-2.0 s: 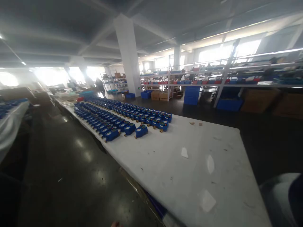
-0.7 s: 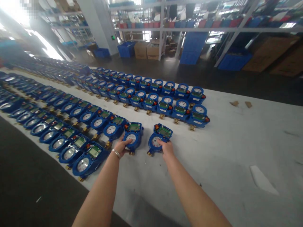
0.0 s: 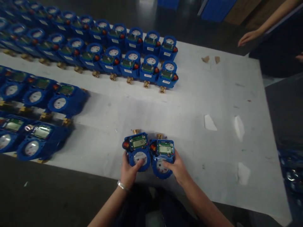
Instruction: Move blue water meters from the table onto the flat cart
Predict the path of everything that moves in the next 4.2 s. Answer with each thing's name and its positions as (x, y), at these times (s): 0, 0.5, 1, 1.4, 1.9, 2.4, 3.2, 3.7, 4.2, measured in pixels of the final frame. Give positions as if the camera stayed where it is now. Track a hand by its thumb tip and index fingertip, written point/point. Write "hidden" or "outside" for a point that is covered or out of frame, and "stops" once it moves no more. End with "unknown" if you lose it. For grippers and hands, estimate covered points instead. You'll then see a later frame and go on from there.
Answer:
blue water meter: (138, 151) (141, 149) (141, 150) (141, 151) (143, 152) (145, 153) outside outside outside
blue water meter: (163, 158) (163, 155) (163, 157) (162, 158) (164, 158) (168, 160) outside hidden outside
left hand: (142, 158)/(130, 149) (138, 147)/(130, 142) unknown
right hand: (162, 160)/(167, 145) (167, 150)/(170, 141) (165, 145)/(170, 140) (165, 145)/(169, 140) (166, 146)/(169, 139) (164, 161)/(162, 152) outside outside outside

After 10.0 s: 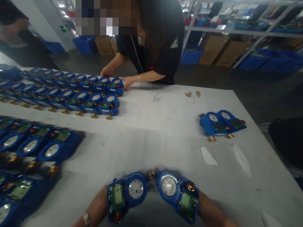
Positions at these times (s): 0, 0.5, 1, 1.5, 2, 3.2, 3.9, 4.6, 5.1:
blue water meter: (126, 194) (127, 185) (129, 183) (131, 183) (132, 184) (142, 176) outside hidden hidden
blue water meter: (178, 194) (179, 185) (179, 182) (178, 179) (178, 182) (173, 180) outside hidden hidden
left hand: (116, 195)/(120, 184) (122, 169)/(127, 165) (109, 193)/(105, 189) (130, 181)/(117, 172) (130, 183)/(124, 176) (144, 181)/(140, 170) outside unknown
right hand: (186, 197)/(180, 184) (192, 184)/(183, 176) (194, 188)/(184, 179) (196, 187)/(187, 178) (200, 180)/(194, 173) (181, 190)/(180, 187) unknown

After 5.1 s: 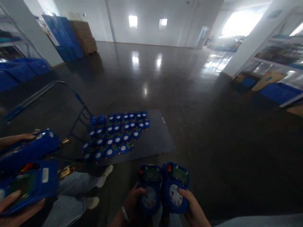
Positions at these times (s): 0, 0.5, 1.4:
blue water meter: (150, 189) (164, 134) hidden
blue water meter: (176, 187) (176, 127) (163, 114)
left hand: (147, 188)/(148, 182) (164, 134)/(162, 136) unknown
right hand: (179, 188)/(174, 186) (178, 127)/(175, 127) (163, 114)/(162, 114)

